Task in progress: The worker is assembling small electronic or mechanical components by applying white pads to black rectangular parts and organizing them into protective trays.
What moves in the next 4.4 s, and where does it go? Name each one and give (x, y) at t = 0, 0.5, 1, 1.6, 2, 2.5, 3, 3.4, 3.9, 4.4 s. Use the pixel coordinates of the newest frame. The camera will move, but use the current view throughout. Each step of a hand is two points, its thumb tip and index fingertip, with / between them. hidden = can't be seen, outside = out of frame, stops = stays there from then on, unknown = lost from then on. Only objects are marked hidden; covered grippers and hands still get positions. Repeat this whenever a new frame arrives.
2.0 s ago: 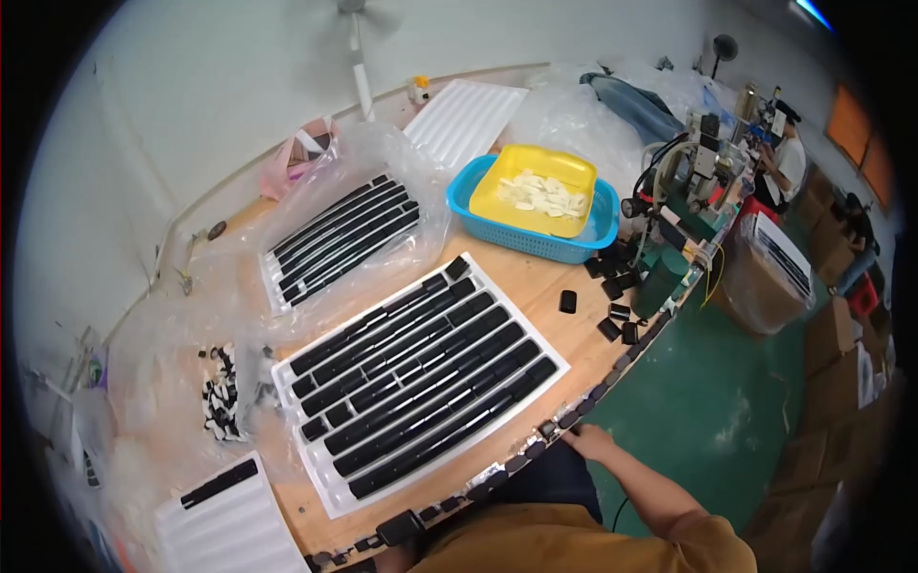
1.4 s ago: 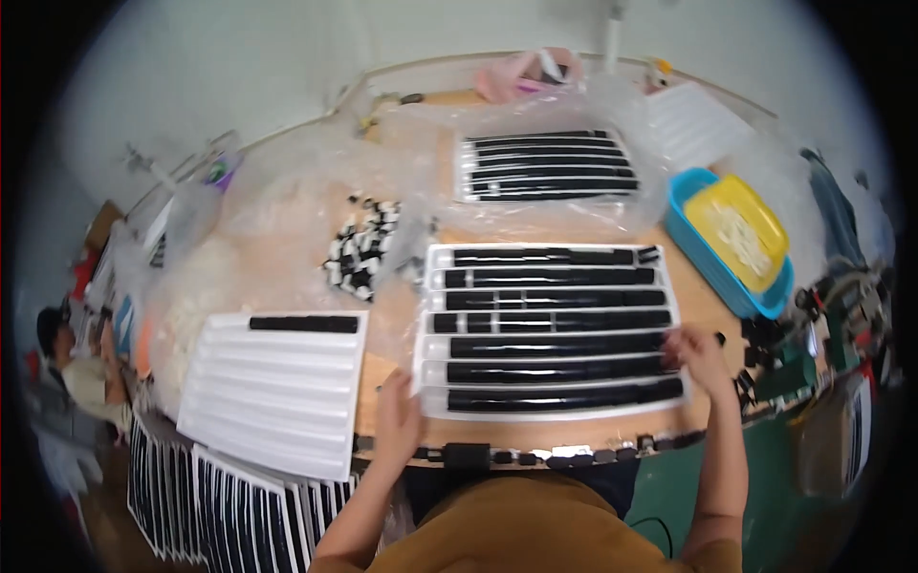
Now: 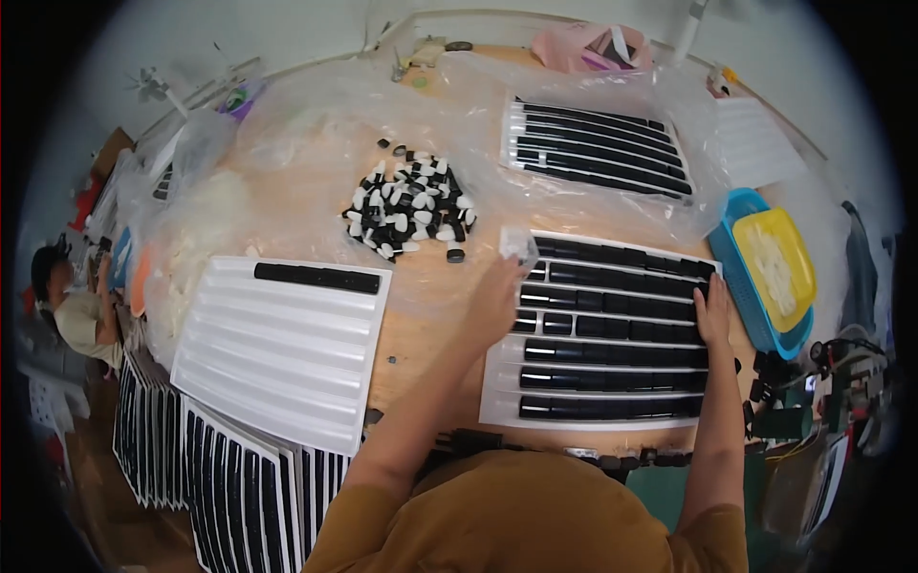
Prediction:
black rectangular cap: (531, 408) (531, 408) (531, 408) (548, 415) (557, 418) (671, 383) (773, 427) (768, 391) hidden hidden
black base with white pad: hidden hidden hidden (432, 283) (482, 345) (456, 352) (454, 349) (456, 352) (466, 368) (477, 372)
left hand: (518, 290)/(528, 269) (507, 281)/(507, 259) (464, 251)/(457, 239) (455, 288)/(429, 252) (491, 347)/(492, 341) (468, 351)/(468, 348) (463, 347)/(464, 343) (469, 352)/(467, 349) (477, 376)/(478, 359) (485, 382)/(486, 368)
right hand: (702, 294)/(720, 276) (570, 297)/(577, 249) (600, 324)/(609, 295) (520, 422)/(528, 411) (525, 428)/(542, 407) (625, 375)/(635, 360) (723, 407)/(739, 408) (755, 388)/(765, 378) (542, 393)/(545, 377) (554, 411)/(558, 388)

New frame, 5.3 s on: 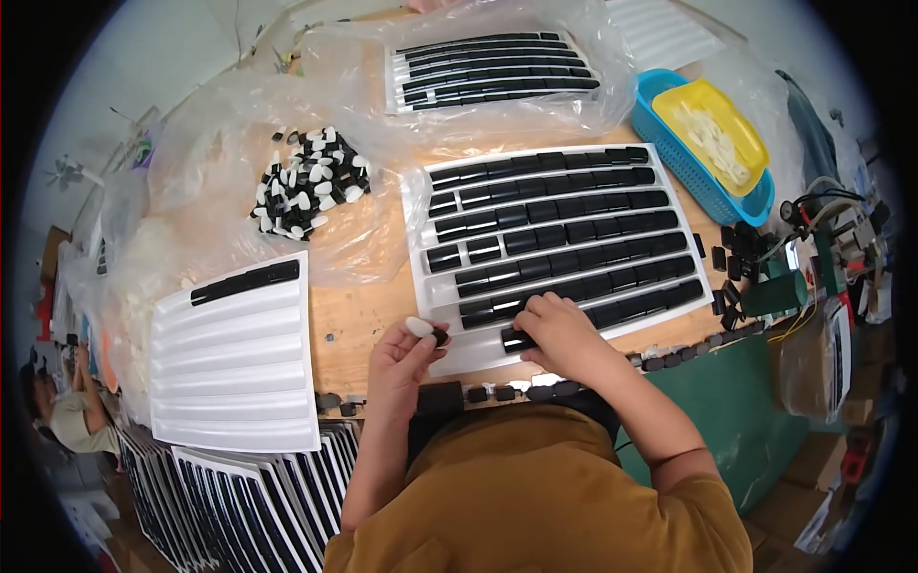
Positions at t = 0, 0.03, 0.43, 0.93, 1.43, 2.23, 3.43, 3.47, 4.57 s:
black rectangular cap: (515, 340) (516, 340) (521, 343) (537, 318) (511, 340) hidden (507, 353) (505, 351) (193, 296)
black base with white pad: (426, 331) (431, 330) (452, 321) (479, 328) (496, 338) hidden hidden hidden hidden
left hand: (425, 338)/(429, 322) (432, 338)/(435, 321) (453, 333)/(459, 312) (475, 343)/(469, 316) (493, 353)/(487, 329) (471, 358)/(469, 338) (489, 339)/(490, 332) (486, 344)/(489, 334) (188, 302)/(189, 302)
right hand: (529, 352)/(524, 329) (528, 354)/(524, 331) (525, 353)/(526, 331) (533, 335)/(526, 311) (517, 354)/(507, 329) (507, 372)/(505, 353) (491, 367)/(489, 340) (496, 363)/(489, 341) (557, 345)/(547, 323)

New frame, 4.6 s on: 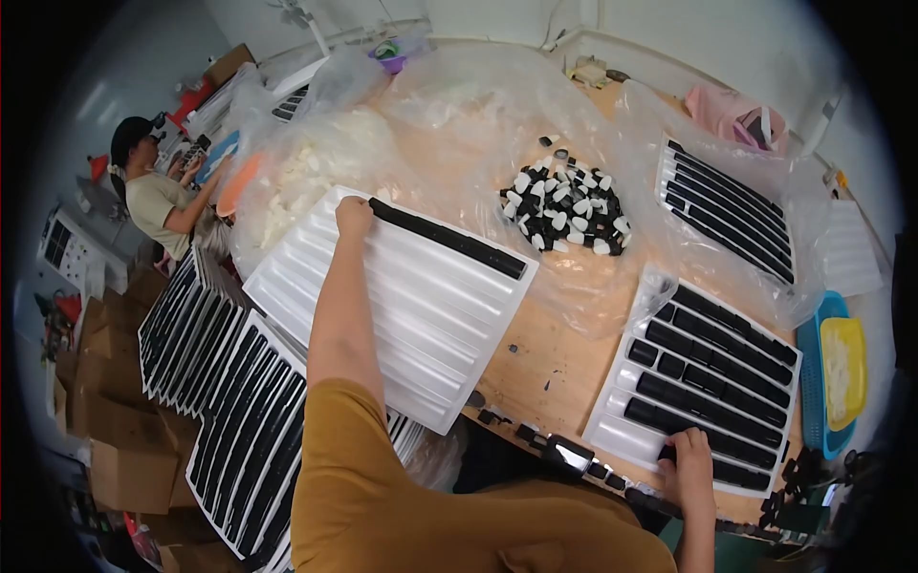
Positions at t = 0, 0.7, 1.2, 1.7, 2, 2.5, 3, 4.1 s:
black rectangular cap: (668, 453) (715, 445) (753, 437) (709, 461) (696, 467) (683, 466) (667, 474) (355, 200)
black base with white pad: hidden hidden (644, 327) (653, 430) (646, 444) (641, 455) (622, 464) (344, 195)
left hand: (366, 207)/(366, 208) (540, 245)/(543, 241) (646, 313)/(648, 311) (643, 434)/(657, 409) (637, 451)/(650, 428) (642, 454)/(653, 442) (650, 404)/(666, 405) (343, 194)/(339, 194)
right hand: (667, 465)/(675, 445) (668, 464)/(665, 452) (713, 428)/(722, 407) (667, 461)/(673, 440) (656, 464)/(664, 447) (650, 469)/(652, 463) (630, 469)/(634, 460) (687, 470)/(701, 449)

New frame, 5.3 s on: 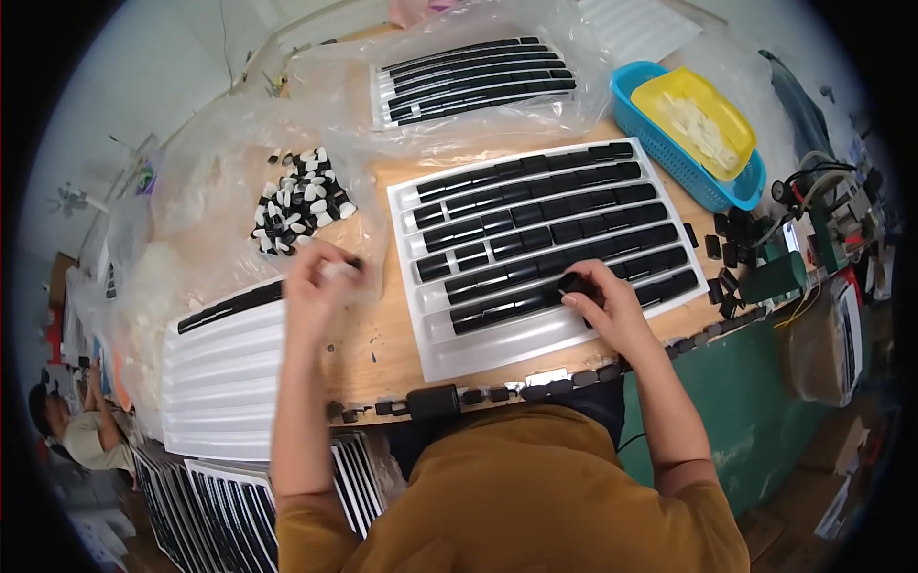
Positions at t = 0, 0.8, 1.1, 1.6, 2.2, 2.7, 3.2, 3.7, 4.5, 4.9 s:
black rectangular cap: (577, 286) (525, 338) (538, 332) (519, 348) (508, 350) (500, 348) (467, 390) (457, 379) (176, 336) (183, 327)
black base with white pad: (344, 268) (471, 367) (484, 348) (491, 353) (478, 354) (471, 355) (446, 399) (261, 369) (170, 341) hidden
left hand: (350, 272)/(341, 265) (473, 377)/(486, 347) (477, 361)/(479, 330) (490, 365)/(491, 332) (478, 360)/(479, 335) (475, 365)/(480, 343) (410, 318)/(445, 288) (434, 322)/(442, 315) (171, 342)/(170, 351) (181, 333)/(181, 330)
right hand: (566, 306)/(572, 283) (526, 345)/(514, 327) (549, 335)/(529, 316) (522, 360)/(512, 339) (509, 357)/(502, 341) (498, 366)/(491, 348) (472, 397)/(464, 386) (451, 388)/(445, 370) (636, 301)/(647, 289) (638, 300)/(652, 286)

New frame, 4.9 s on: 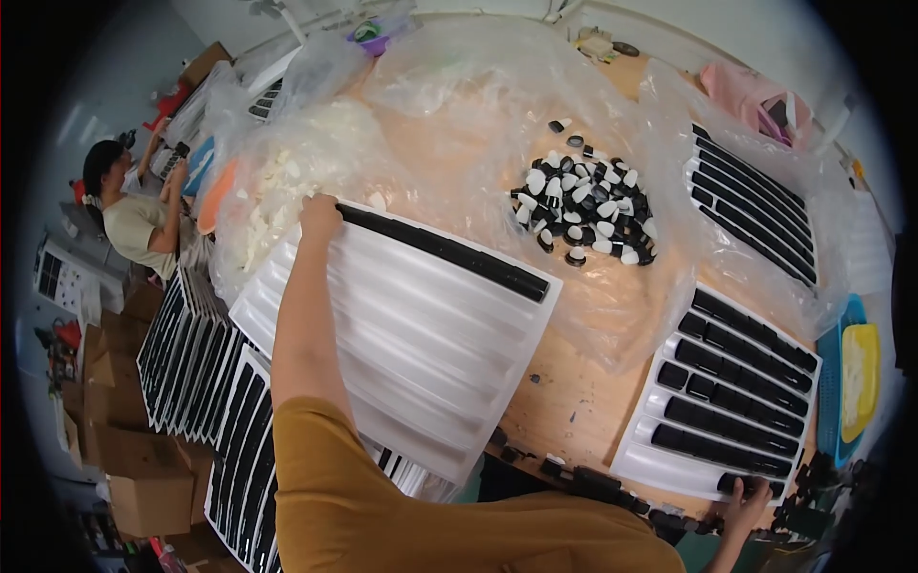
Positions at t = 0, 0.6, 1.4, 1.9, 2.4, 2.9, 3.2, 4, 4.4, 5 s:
black rectangular cap: (729, 484) (728, 480) (726, 484) (709, 494) (691, 499) (663, 513) (669, 515) (636, 461) (580, 372) (512, 303)
black base with white pad: hidden hidden (681, 453) (678, 478) (674, 492) (646, 513) (656, 515) (626, 455) (567, 369) hidden
left hand: (332, 212)/(333, 208) (558, 259)/(558, 244) (670, 456)/(682, 437) (664, 481)/(674, 460) (668, 497)/(678, 477) (676, 442)/(690, 430) (691, 448)/(700, 441) (620, 456)/(626, 442) (562, 368)/(565, 352) (498, 294)/(487, 289)
right hand: (743, 482)/(756, 477) (718, 491)/(734, 475) (711, 487)/(736, 480) (701, 499)/(708, 481) (682, 506)/(689, 487) (661, 515)/(660, 498) (662, 517)/(664, 500) (729, 493)/(746, 480) (734, 499)/(749, 484) (765, 479)/(775, 468)

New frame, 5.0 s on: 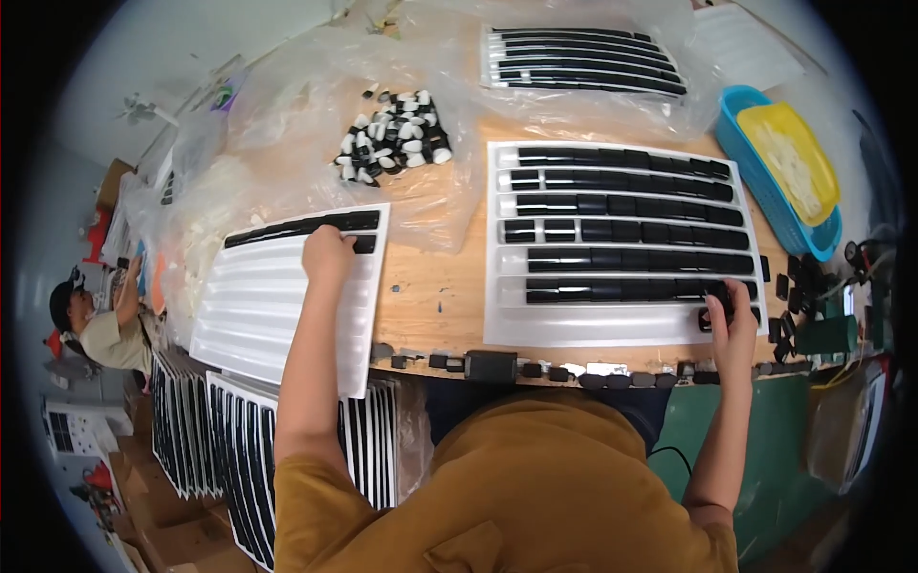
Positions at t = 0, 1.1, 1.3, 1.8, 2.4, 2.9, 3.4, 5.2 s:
black rectangular cap: (713, 314) (662, 305) (676, 314) (647, 289) (618, 310) (606, 323) (602, 336) (322, 247)
black base with white pad: hidden hidden hidden (425, 209) (508, 274) (577, 313) (569, 328) (306, 248)
left hand: (348, 242)/(339, 242) (438, 157)/(441, 149) (436, 163)/(437, 159) (421, 216)/(419, 200) (496, 285)/(483, 264) (569, 324)/(568, 299) (569, 343)/(572, 309) (305, 243)/(303, 242)
right hand: (715, 298)/(723, 280) (662, 310)/(667, 294) (672, 320)/(677, 304) (646, 300)/(648, 283) (625, 318)/(620, 296) (604, 333)/(605, 312) (599, 348)/(601, 323) (719, 310)/(738, 299)

